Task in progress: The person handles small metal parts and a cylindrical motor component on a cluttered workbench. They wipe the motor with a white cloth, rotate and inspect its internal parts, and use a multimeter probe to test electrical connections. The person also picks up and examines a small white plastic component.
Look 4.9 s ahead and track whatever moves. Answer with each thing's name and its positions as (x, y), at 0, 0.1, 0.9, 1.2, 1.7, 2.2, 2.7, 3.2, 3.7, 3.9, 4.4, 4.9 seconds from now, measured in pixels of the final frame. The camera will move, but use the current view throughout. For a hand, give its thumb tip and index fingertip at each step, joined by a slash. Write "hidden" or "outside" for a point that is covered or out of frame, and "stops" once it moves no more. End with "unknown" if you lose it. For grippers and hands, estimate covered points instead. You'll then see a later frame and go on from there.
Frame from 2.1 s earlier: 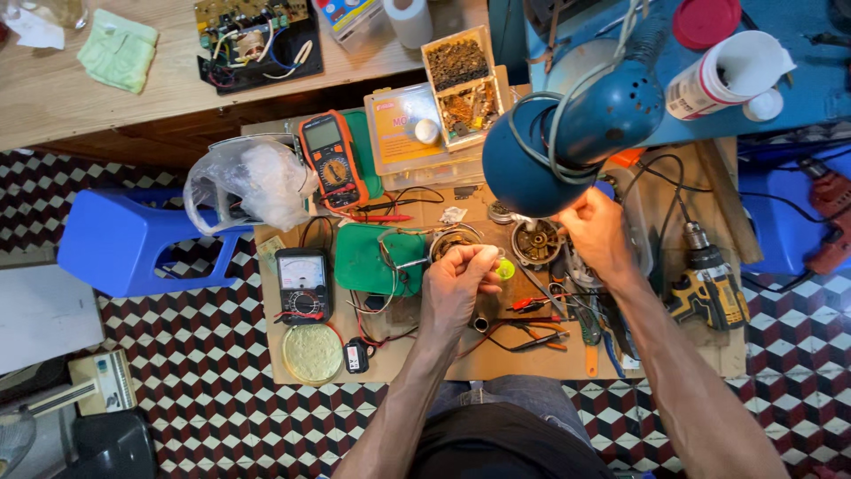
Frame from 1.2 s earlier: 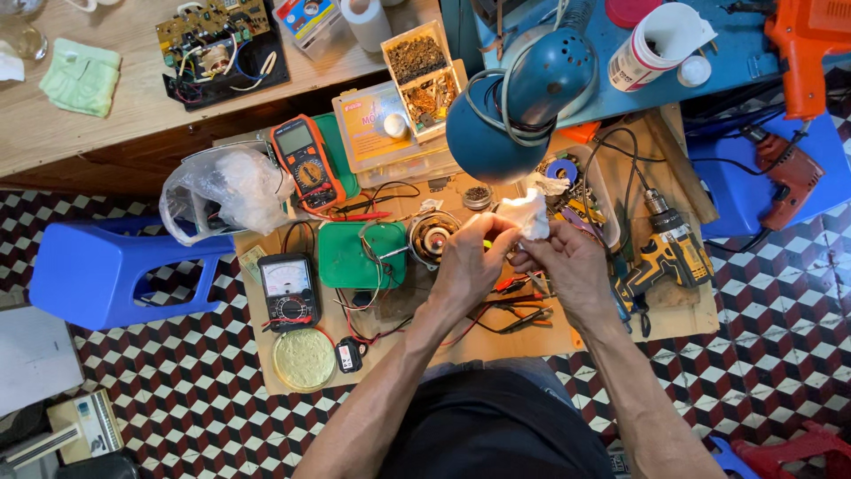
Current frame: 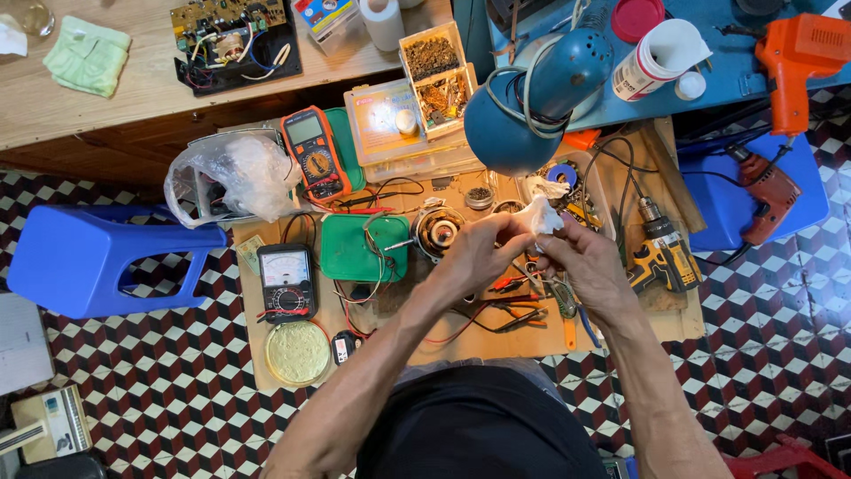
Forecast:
crumpled white tissue: (540, 217) (544, 206) (535, 217) (515, 235) (542, 202) (554, 177) stops
clear oil bottle with green cap: (487, 243) (487, 243) (487, 243) (487, 243) (487, 243) (487, 243) (487, 243) (487, 243) (487, 243) (491, 245) (492, 248) (525, 268)
left hand: (528, 236)/(520, 237) (528, 231)/(521, 233) (521, 233)/(520, 234) (441, 233)/(441, 237) (448, 235)/(445, 240) (446, 236)/(447, 240) (446, 238)/(446, 230) (454, 238)/(451, 229) (455, 239)/(446, 234) (453, 241)/(452, 230) (455, 243)/(451, 232) (429, 255)/(413, 231)
right hand: (547, 239)/(537, 231) (546, 234)/(539, 230) (535, 238)/(530, 236) (529, 249)/(532, 243) (526, 218)/(528, 208) (459, 231)/(460, 237) (458, 233)/(462, 236) (480, 222)/(480, 227) (509, 263)/(515, 240) (490, 261)/(501, 228) (482, 258)/(497, 231) (521, 294)/(537, 262)

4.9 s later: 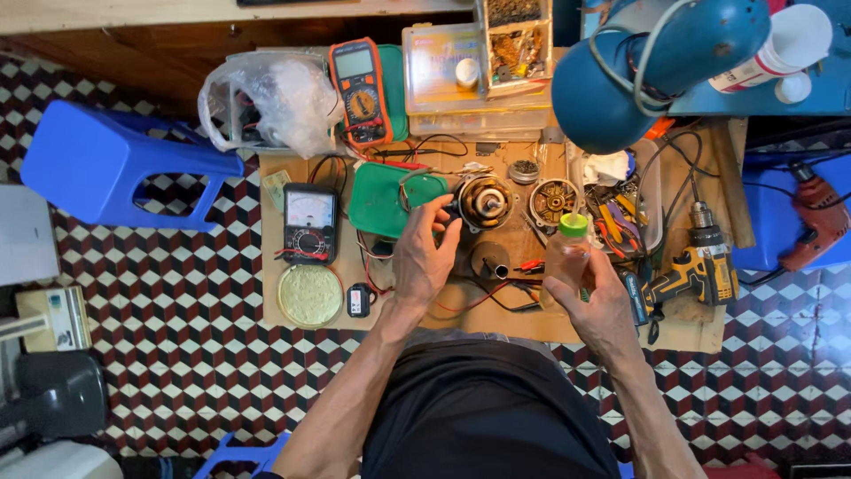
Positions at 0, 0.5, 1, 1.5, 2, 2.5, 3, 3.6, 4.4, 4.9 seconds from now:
electric fan motor with shaft and wires: (484, 202) (484, 202) (484, 202) (484, 202) (484, 202) (484, 202) (484, 202) (480, 198) (499, 202) (513, 216)
clear oil bottle with green cap: (568, 255) (515, 284) (511, 282) (509, 283) (509, 282) (604, 278) (532, 246) hidden hidden hidden
left hand: (459, 225)/(447, 198) (453, 252)/(435, 224) (454, 258)/(437, 232) (454, 258)/(437, 233) (454, 261)/(437, 234) (455, 264)/(441, 239) (452, 265)/(443, 243) (455, 259)/(453, 246) (449, 253)/(468, 248) (453, 217)/(497, 234)
right hand: (550, 281)/(570, 251) (517, 293)/(532, 270) (516, 291)/(526, 286) (513, 293)/(524, 286) (509, 292)/(521, 284) (585, 290)/(610, 273) (521, 257)/(548, 224) (468, 229)/(523, 170) (490, 235)/(530, 173) (495, 255)/(538, 178)

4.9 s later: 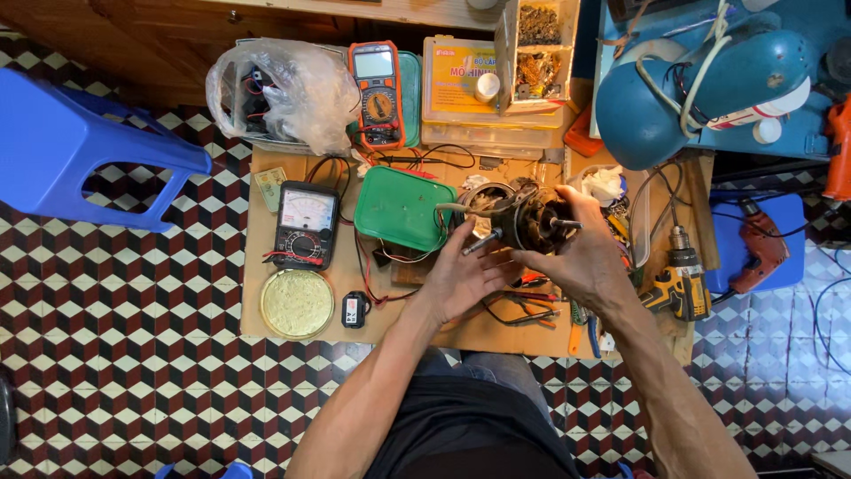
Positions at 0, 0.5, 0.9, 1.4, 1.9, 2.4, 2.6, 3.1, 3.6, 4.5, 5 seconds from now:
electric fan motor with shaft and wires: (535, 222) (512, 225) (495, 237) (495, 240) (493, 243) (481, 237) (471, 234) (468, 236) (474, 233) (497, 223) (505, 230)
round metal motor end cap: (557, 217) (557, 217) (557, 217) (557, 217) (557, 217) (557, 217) (557, 217) (544, 224) (563, 213) (592, 218) (590, 228)
left hand: (468, 221)/(507, 240) (502, 199)/(527, 208) (508, 212)/(514, 218) (514, 218)/(508, 219) (515, 225)/(506, 225) (496, 219)/(494, 225) (473, 217)/(476, 222) (471, 218)/(477, 225) (479, 209)/(483, 217) (508, 192)/(528, 203) (519, 203)/(524, 213)
right hand: (517, 258)/(560, 188) (558, 256)/(589, 193) (578, 216)/(568, 217) (579, 218)/(567, 236) (571, 219)/(568, 258) (597, 220)/(597, 217) (553, 247)/(562, 206) (560, 248)/(549, 206) (551, 246)/(563, 195) (630, 213)/(598, 194) (614, 220)/(580, 207)

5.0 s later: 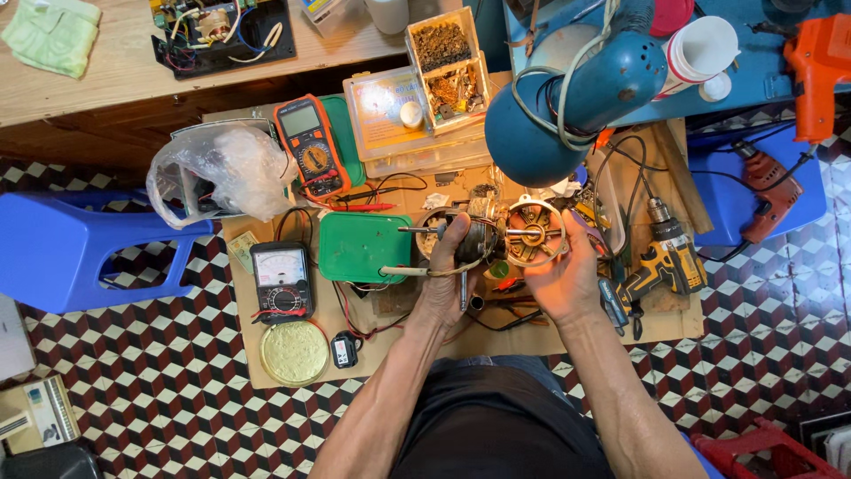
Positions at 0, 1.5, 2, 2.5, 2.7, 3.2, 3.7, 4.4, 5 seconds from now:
electric fan motor with shaft and wires: (473, 237) (470, 238) (474, 242) (475, 241) (466, 234) (460, 237) (465, 241) (463, 238) (455, 243)
round metal motor end cap: (533, 233) (535, 231) (528, 235) (527, 238) (519, 228) (490, 237) (483, 250) (485, 238) (459, 245)
left hand: (460, 220)/(473, 225) (467, 221)/(479, 230) (474, 223)/(477, 222) (469, 230)/(477, 227) (447, 221)/(476, 226) (415, 219)/(467, 210) (421, 222)/(467, 210) (435, 231)/(477, 228) (400, 229)/(462, 209)
right hand: (569, 212)/(534, 204) (570, 214)/(545, 200) (558, 217)/(532, 201) (556, 218)/(526, 206) (516, 238)/(532, 200) (474, 277)/(504, 203) (487, 290)/(500, 200) (477, 259)/(521, 233) (458, 291)/(498, 210)

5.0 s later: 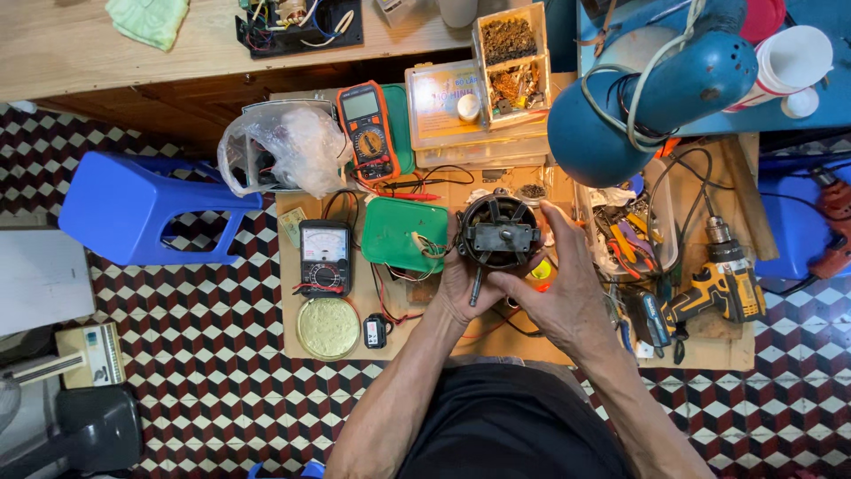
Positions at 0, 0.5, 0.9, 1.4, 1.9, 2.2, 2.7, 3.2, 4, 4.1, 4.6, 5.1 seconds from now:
electric fan motor with shaft and wires: (497, 234) (499, 238) (503, 239) (505, 243) (504, 243) (506, 241) (505, 242) (455, 226) (456, 239) (456, 237) (487, 228) (493, 226)
round metal motor end cap: (503, 233) (503, 243) (507, 245) (511, 248) (510, 247) (510, 245) (509, 245) (455, 224) (456, 242) (456, 240) (487, 228) (496, 226)
small metal screw: hidden hidden hidden hidden hidden hidden hidden hidden hidden hidden (575, 240) (539, 246)
left hand: (444, 215)/(508, 202) (448, 219)/(510, 216) (455, 221)/(515, 220) (460, 223)/(515, 222) (458, 221)/(515, 220) (455, 222)/(515, 220) (458, 221)/(518, 221) (416, 215)/(485, 212) (410, 222)/(483, 213) (412, 221)/(485, 211) (438, 209)/(506, 205) (445, 210)/(509, 204)
right hand: (494, 281)/(546, 205) (487, 284)/(541, 211) (490, 284)/(540, 207) (491, 288)/(540, 214) (488, 281)/(541, 208) (487, 281)/(545, 208) (486, 279)/(538, 211) (623, 269)/(625, 260) (570, 260)/(571, 250) (570, 262)/(570, 252) (586, 251)/(588, 240) (553, 249)/(552, 243)

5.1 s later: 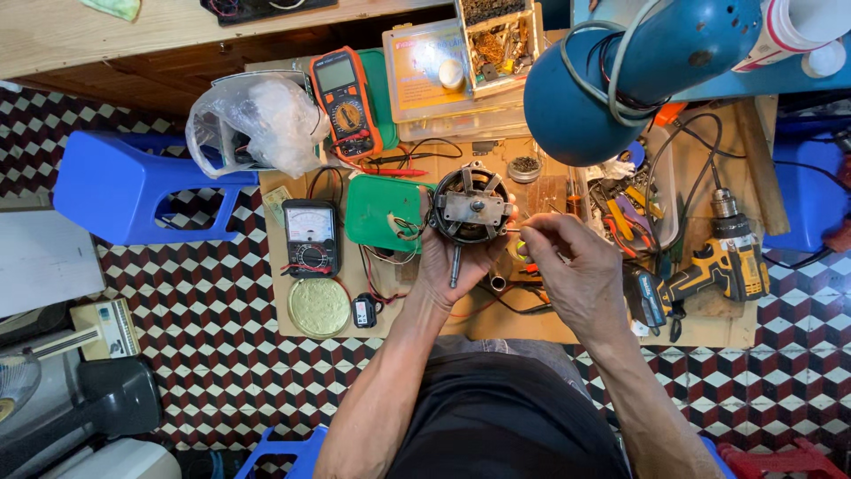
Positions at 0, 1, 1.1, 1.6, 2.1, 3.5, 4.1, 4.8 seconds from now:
electric fan motor with shaft and wires: (469, 206) (474, 204) (475, 205) (463, 204) (464, 207) (469, 207) (458, 212) (496, 196)
round metal motor end cap: (472, 206) (479, 204) (479, 205) (464, 204) (467, 207) (473, 209) (458, 215) (511, 192)
small metal screw: (513, 230) (512, 227) (509, 226) (498, 227) (496, 232) (497, 233) hidden hidden
left hand: (417, 191)/(486, 183) (422, 191)/(483, 182) (423, 189)/(486, 181) (413, 187)/(473, 180) (412, 190)/(479, 182) (415, 190)/(478, 182) (409, 189)/(478, 187) (448, 176)/(505, 169)
right hand: (527, 233)/(527, 226) (517, 237)/(525, 228) (516, 236)/(526, 228) (496, 241)/(511, 227) (498, 246)/(511, 229) (497, 248)/(512, 234) (576, 209)/(578, 208) (596, 204)/(599, 201)

